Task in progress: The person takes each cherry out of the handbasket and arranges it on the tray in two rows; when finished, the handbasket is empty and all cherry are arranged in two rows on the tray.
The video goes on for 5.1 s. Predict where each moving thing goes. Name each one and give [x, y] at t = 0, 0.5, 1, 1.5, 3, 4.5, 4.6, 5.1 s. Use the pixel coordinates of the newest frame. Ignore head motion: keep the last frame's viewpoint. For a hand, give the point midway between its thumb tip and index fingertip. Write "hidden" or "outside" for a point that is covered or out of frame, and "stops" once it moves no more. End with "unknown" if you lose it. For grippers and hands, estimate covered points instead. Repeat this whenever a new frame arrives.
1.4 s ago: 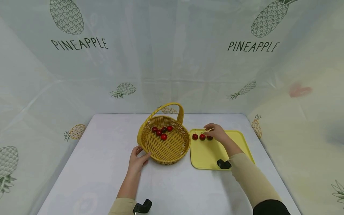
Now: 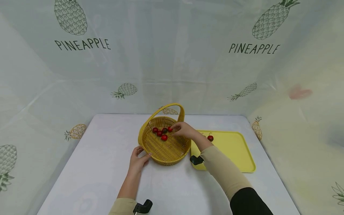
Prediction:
red cherry: [164, 137] [164, 137] [164, 138] [163, 138] [172, 139] [197, 137] [198, 138] [208, 138]
right hand: [172, 133] [167, 137] [164, 139] [162, 141] [171, 142] [195, 142] [197, 142] [207, 142]

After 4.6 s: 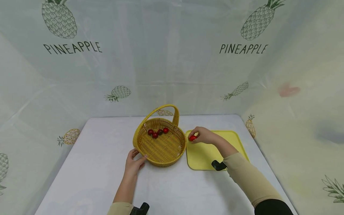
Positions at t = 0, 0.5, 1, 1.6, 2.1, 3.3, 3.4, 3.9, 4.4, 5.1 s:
red cherry: [192, 138] [202, 138] [207, 140] [211, 140] stops
right hand: [191, 142] [201, 142] [208, 142] [212, 141] [214, 139] stops

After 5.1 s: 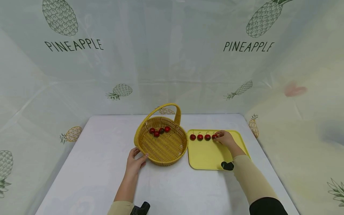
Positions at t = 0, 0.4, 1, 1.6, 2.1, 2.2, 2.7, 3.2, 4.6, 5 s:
right hand: [217, 138] [218, 137] [209, 131] [191, 132] [177, 132] [174, 133] [163, 133] [158, 134] [154, 140] [156, 140]

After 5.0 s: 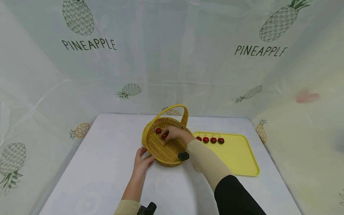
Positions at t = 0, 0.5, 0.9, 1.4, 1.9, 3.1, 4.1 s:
red cherry: [164, 136] [168, 138] [173, 139] [180, 142] [188, 142] [210, 140] [226, 143]
right hand: [162, 140] [168, 141] [172, 142] [179, 146] [188, 146] [210, 145] [226, 146]

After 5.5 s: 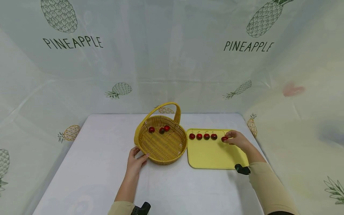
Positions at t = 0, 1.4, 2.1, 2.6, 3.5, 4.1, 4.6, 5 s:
red cherry: [224, 139] [222, 136] [217, 137] [209, 141] [197, 147] [194, 147] stops
right hand: [228, 140] [225, 137] [219, 139] [210, 143] [199, 149] [196, 149] stops

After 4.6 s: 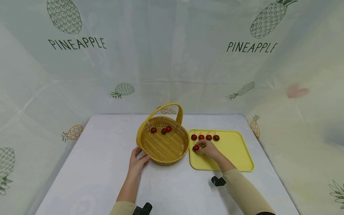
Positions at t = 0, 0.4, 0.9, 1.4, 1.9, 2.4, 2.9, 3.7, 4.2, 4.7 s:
right hand: [198, 150] [197, 150] [197, 150] [198, 150] [197, 140] [183, 136] [173, 134] [164, 131] [161, 131] [160, 134]

